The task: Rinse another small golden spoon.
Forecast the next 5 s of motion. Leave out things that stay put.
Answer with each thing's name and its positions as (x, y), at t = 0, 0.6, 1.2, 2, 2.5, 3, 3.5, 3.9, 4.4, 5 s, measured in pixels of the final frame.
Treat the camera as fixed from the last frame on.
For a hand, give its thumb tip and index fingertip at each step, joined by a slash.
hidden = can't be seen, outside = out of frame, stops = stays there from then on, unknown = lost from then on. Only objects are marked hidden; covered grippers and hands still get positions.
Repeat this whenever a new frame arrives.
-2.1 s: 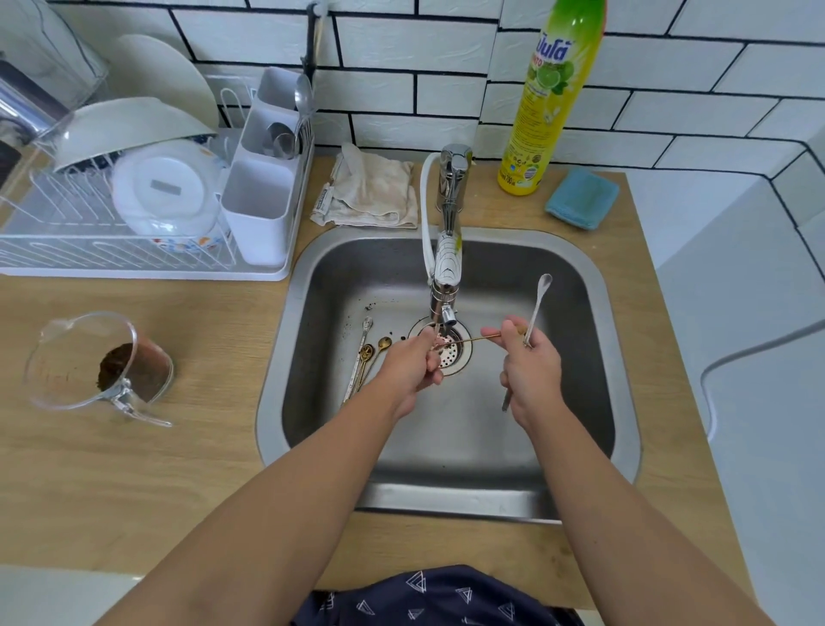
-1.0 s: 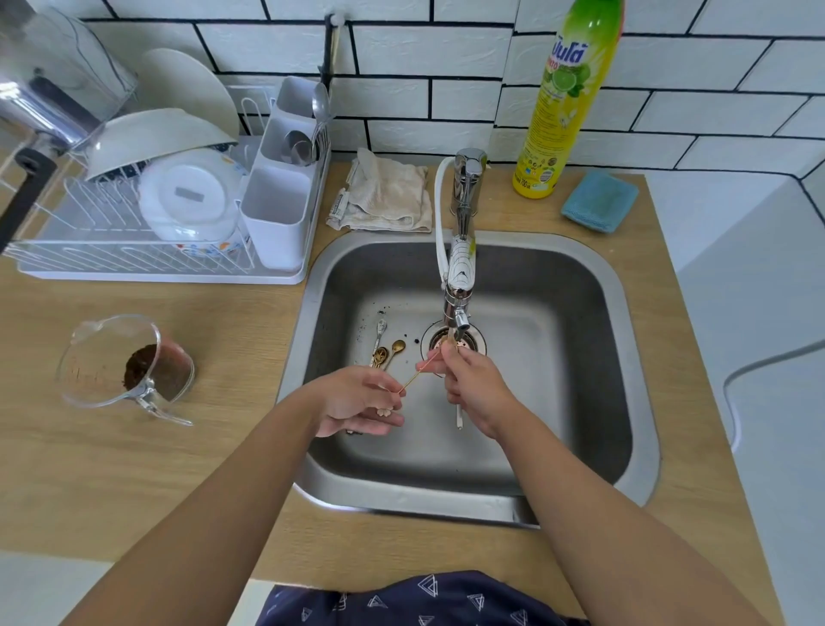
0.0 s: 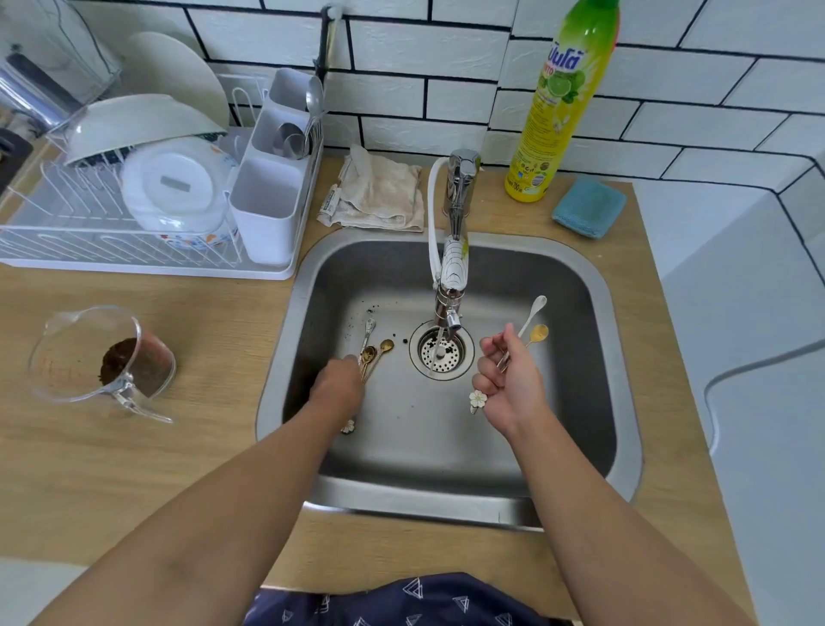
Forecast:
long silver spoon: (513, 342) (500, 349) (462, 356) (461, 358) (459, 360) (460, 356) (465, 355) (466, 351) (456, 358) (467, 351)
small golden flower-handled spoon: (508, 367) (497, 371) (467, 371) (465, 375) (462, 378) (464, 370) (467, 370) (468, 369) (460, 373) (473, 366)
small golden flower-handled spoon: (369, 374) (399, 389) (423, 396) (422, 404) (420, 398) (420, 398) (419, 398) (420, 394) (416, 394) (427, 389)
left hand: (352, 380)/(347, 372) (401, 382)/(397, 382) (428, 394)/(423, 393) (426, 397)/(427, 395) (417, 388)/(422, 393) (417, 386)/(425, 392) (418, 385)/(429, 392) (421, 378)/(431, 392) (421, 377)/(432, 392) (427, 372)/(436, 388)
right hand: (502, 327)/(495, 343) (484, 332)/(474, 343) (425, 354)/(435, 350) (435, 354)/(430, 357) (433, 357)/(425, 354) (425, 358)/(428, 349) (438, 352)/(431, 358) (439, 346)/(432, 356) (432, 353)/(423, 359) (445, 337)/(439, 358)

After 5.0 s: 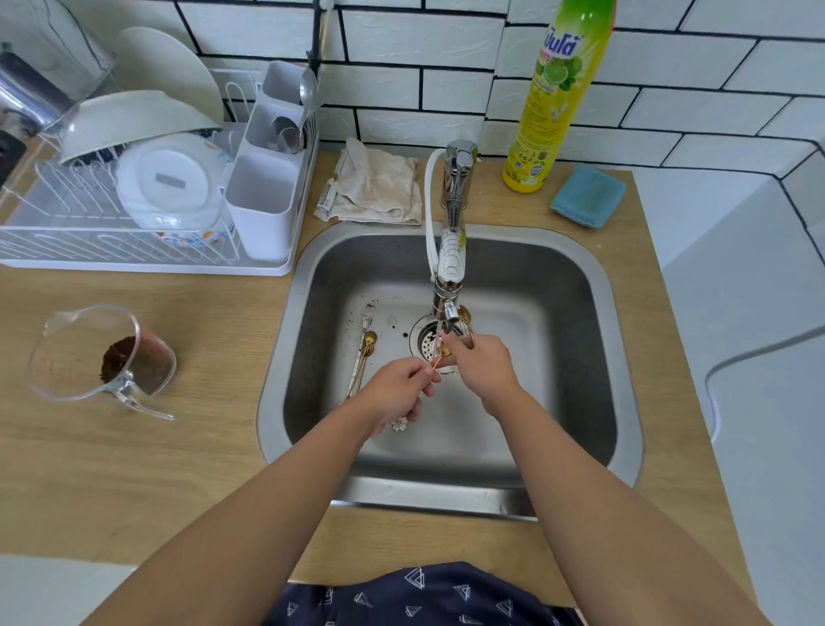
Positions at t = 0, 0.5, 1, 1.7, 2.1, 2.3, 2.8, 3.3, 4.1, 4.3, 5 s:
long silver spoon: (467, 343) (510, 329) (546, 337) (542, 342) (508, 344) (462, 358) (472, 350) (445, 356) (511, 338) (543, 330) (516, 346)
small golden flower-handled spoon: (473, 359) (512, 347) (539, 356) (534, 364) (500, 365) (457, 376) (467, 368) (444, 369) (506, 356) (535, 347) (506, 357)
small golden flower-handled spoon: (424, 382) (448, 346) (484, 339) (477, 342) (456, 340) (414, 364) (415, 361) (376, 370) (444, 350) (486, 323) (511, 345)
left hand: (427, 365)/(437, 381) (452, 341)/(453, 353) (439, 340)/(452, 347) (447, 350)/(451, 349) (427, 348)/(425, 351) (421, 350)/(417, 358) (411, 359)/(410, 363) (345, 393)/(355, 391) (408, 357)/(412, 362) (442, 335)/(441, 327) (415, 365)/(407, 367)
right hand: (445, 330)/(439, 351) (486, 320)/(472, 330) (524, 327)/(506, 337) (519, 331)/(509, 328) (469, 333)/(469, 333) (420, 351)/(422, 350) (431, 343)/(433, 347) (417, 343)/(410, 341) (491, 327)/(479, 333) (513, 317)/(505, 322) (497, 334)/(479, 332)

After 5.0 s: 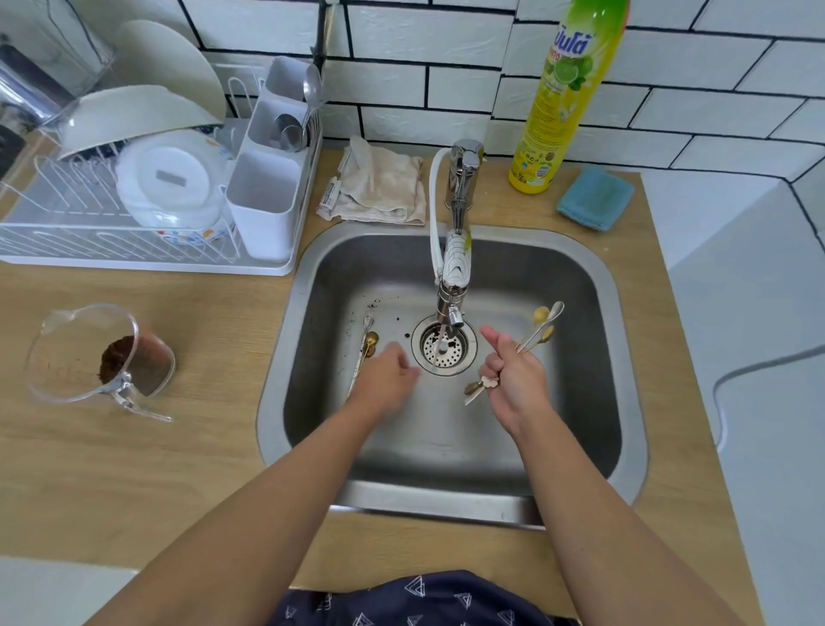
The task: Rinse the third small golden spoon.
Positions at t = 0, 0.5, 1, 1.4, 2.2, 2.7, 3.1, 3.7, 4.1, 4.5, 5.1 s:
long silver spoon: (520, 350) (514, 351) (479, 363) (467, 352) (460, 363) (460, 360) (469, 358) (464, 360) (470, 357) (507, 329) (473, 345)
small golden flower-handled spoon: (509, 361) (506, 366) (476, 380) (467, 369) hidden hidden hidden hidden hidden hidden hidden
small golden flower-handled spoon: (514, 348) (507, 350) (470, 364) hidden hidden hidden hidden hidden hidden hidden hidden
small golden flower-handled spoon: (367, 351) (357, 376) (430, 405) (426, 401) (429, 407) (424, 405) (424, 406) (430, 402) (422, 396) (457, 357) (430, 379)
left hand: (417, 367)/(409, 369) (347, 363)/(348, 363) (429, 397)/(429, 399) (427, 391)/(430, 395) (423, 397)/(427, 402) (421, 391)/(427, 399) (418, 391)/(431, 402) (420, 389)/(433, 398) (428, 369)/(437, 385) (432, 358)/(431, 381) (445, 343)/(446, 369)
right hand: (501, 337)/(483, 335) (501, 329)/(481, 334) (450, 348)/(451, 348) (440, 343)/(429, 349) (435, 356)/(428, 354) (434, 349)/(426, 347) (443, 346)/(433, 349) (429, 357)/(430, 360) (432, 350)/(435, 350) (477, 312)/(477, 325) (451, 333)/(449, 342)

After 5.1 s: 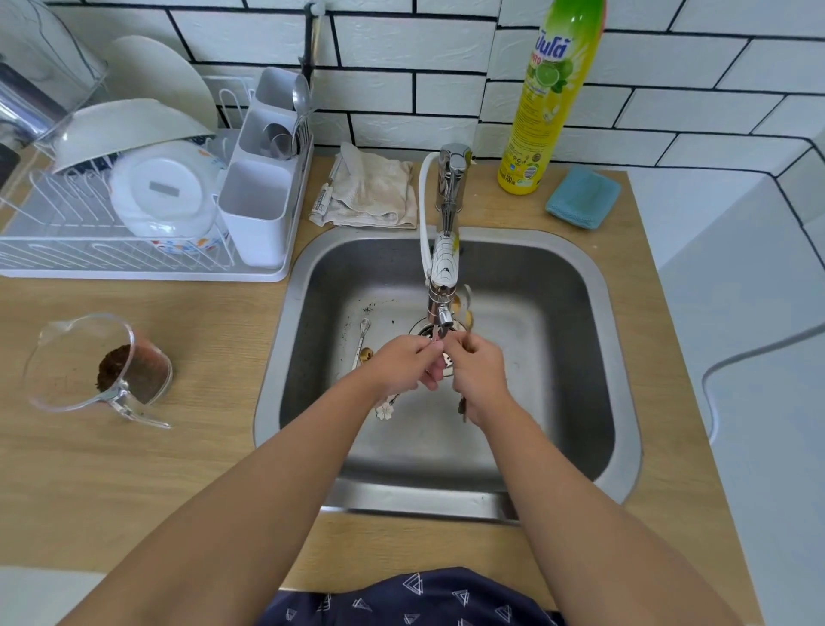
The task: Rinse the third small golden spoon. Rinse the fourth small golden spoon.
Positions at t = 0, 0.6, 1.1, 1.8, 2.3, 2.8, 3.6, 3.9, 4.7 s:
long silver spoon: (467, 345) (516, 338) (543, 342) (540, 336) (530, 341) (486, 356) (470, 349) (493, 346) (485, 360)
small golden flower-handled spoon: (415, 376) (449, 342) (480, 334) (469, 339) (463, 343) (438, 370) (466, 356) (489, 353) (480, 364)
small golden flower-handled spoon: (362, 361) (362, 361) (362, 361) (362, 361) (362, 361) (362, 361) (362, 361) (362, 361) (412, 394)
left hand: (439, 343)/(440, 369) (427, 353)/(428, 365) (438, 339)/(447, 351) (435, 342)/(446, 362) (436, 355)/(438, 370) (420, 390)/(423, 399) (441, 397)/(435, 387) (459, 382)/(422, 387) (412, 385)/(415, 388)
right hand: (445, 334)/(443, 343) (484, 327)/(486, 322) (516, 329)/(517, 324) (509, 314)/(510, 328) (501, 316)/(497, 330) (452, 340)/(456, 339) (459, 325)/(439, 341) (489, 326)/(476, 342) (463, 339)/(455, 348)

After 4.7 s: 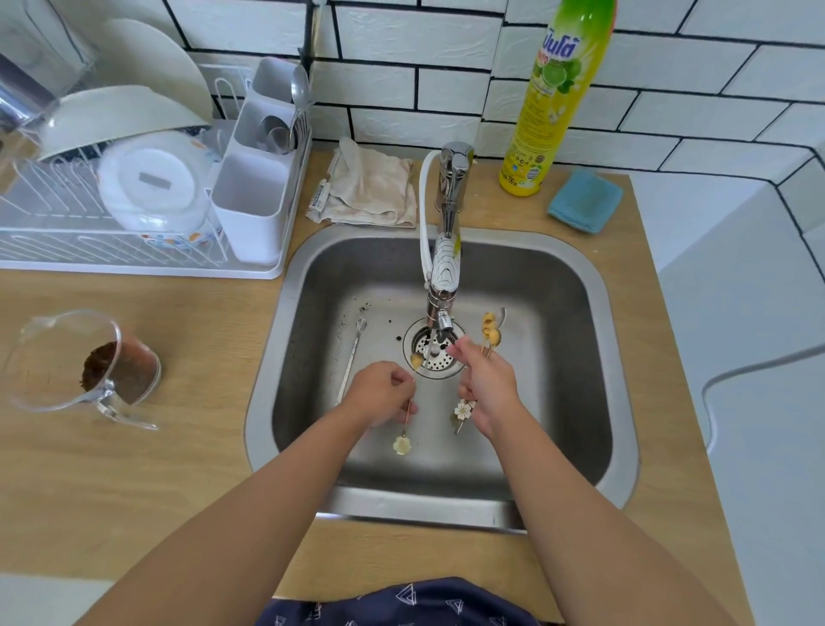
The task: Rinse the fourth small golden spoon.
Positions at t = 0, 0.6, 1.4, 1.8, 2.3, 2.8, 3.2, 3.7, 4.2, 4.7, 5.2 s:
long silver spoon: (482, 364) (455, 363) (454, 369) (456, 369) (461, 365) (515, 339) (527, 345) (525, 350) (452, 377) (449, 386) (444, 382)
small golden flower-handled spoon: (410, 404) (413, 391) (415, 404) (415, 403) (405, 392) (463, 338) (477, 335) (473, 345) (420, 385) (411, 398) (392, 392)
left hand: (408, 387)/(410, 390) (419, 380)/(425, 384) (422, 381)/(430, 385) (424, 380)/(433, 385) (414, 373)/(427, 387) (433, 357)/(436, 361) (435, 337)/(445, 354) (435, 343)/(444, 349) (422, 379)/(425, 381) (395, 427)/(398, 428) (371, 419)/(375, 423)
right hand: (460, 342)/(452, 350) (427, 347)/(419, 346) (425, 355)/(419, 349) (433, 347)/(420, 352) (438, 341)/(424, 354) (488, 312)/(484, 319) (497, 320)/(506, 320) (498, 321)/(495, 333) (414, 364)/(419, 363) (414, 368)/(428, 362) (429, 344)/(419, 351)

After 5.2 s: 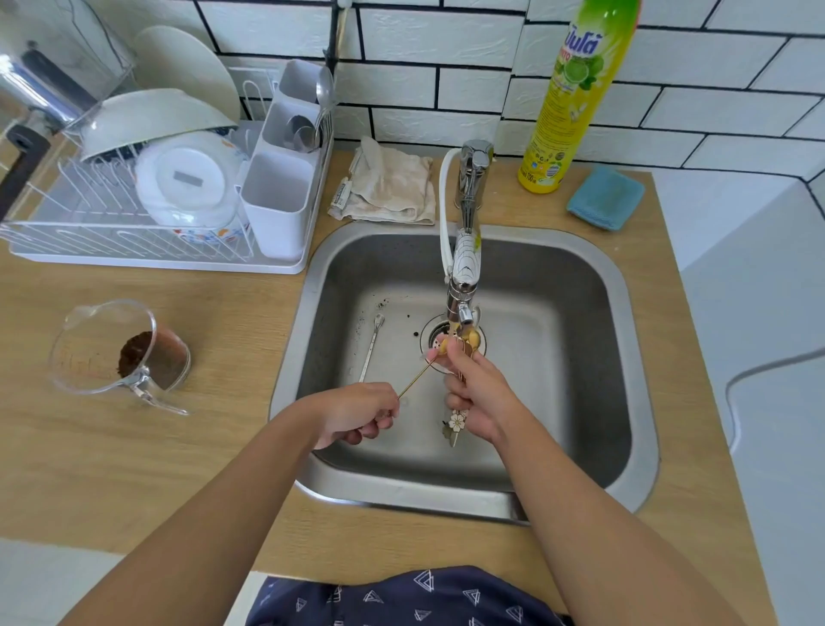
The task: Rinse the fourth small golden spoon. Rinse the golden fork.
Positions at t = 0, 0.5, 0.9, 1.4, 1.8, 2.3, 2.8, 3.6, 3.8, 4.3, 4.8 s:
long silver spoon: (462, 377) (502, 352) (502, 353) (521, 356) (503, 362) (476, 356) (473, 357) (482, 359) (496, 348) (521, 341) (561, 334)
small golden flower-handled spoon: (412, 383) (474, 330) (494, 351) hidden hidden hidden hidden hidden hidden hidden hidden
long slim silver utensil: (366, 367) (366, 367) (366, 367) (375, 374) (421, 406) (417, 403) (414, 405) (407, 395) (433, 354) (455, 347) (478, 339)
left hand: (389, 411)/(393, 415) (462, 342)/(472, 339) (464, 349)/(452, 355) (363, 378)/(364, 367) (422, 401)/(428, 401) (420, 393)/(428, 392) (418, 396)/(428, 397) (417, 384)/(428, 394) (457, 342)/(456, 356) (471, 342)/(466, 361) (441, 346)/(445, 359)
right hand: (447, 339)/(437, 346) (484, 324)/(472, 331) (499, 333)/(499, 340) (523, 320)/(518, 338) (476, 339)/(480, 340) (454, 336)/(445, 339) (449, 337)/(444, 341) (449, 343)/(447, 348) (465, 331)/(465, 338) (492, 321)/(492, 332) (533, 304)/(534, 317)

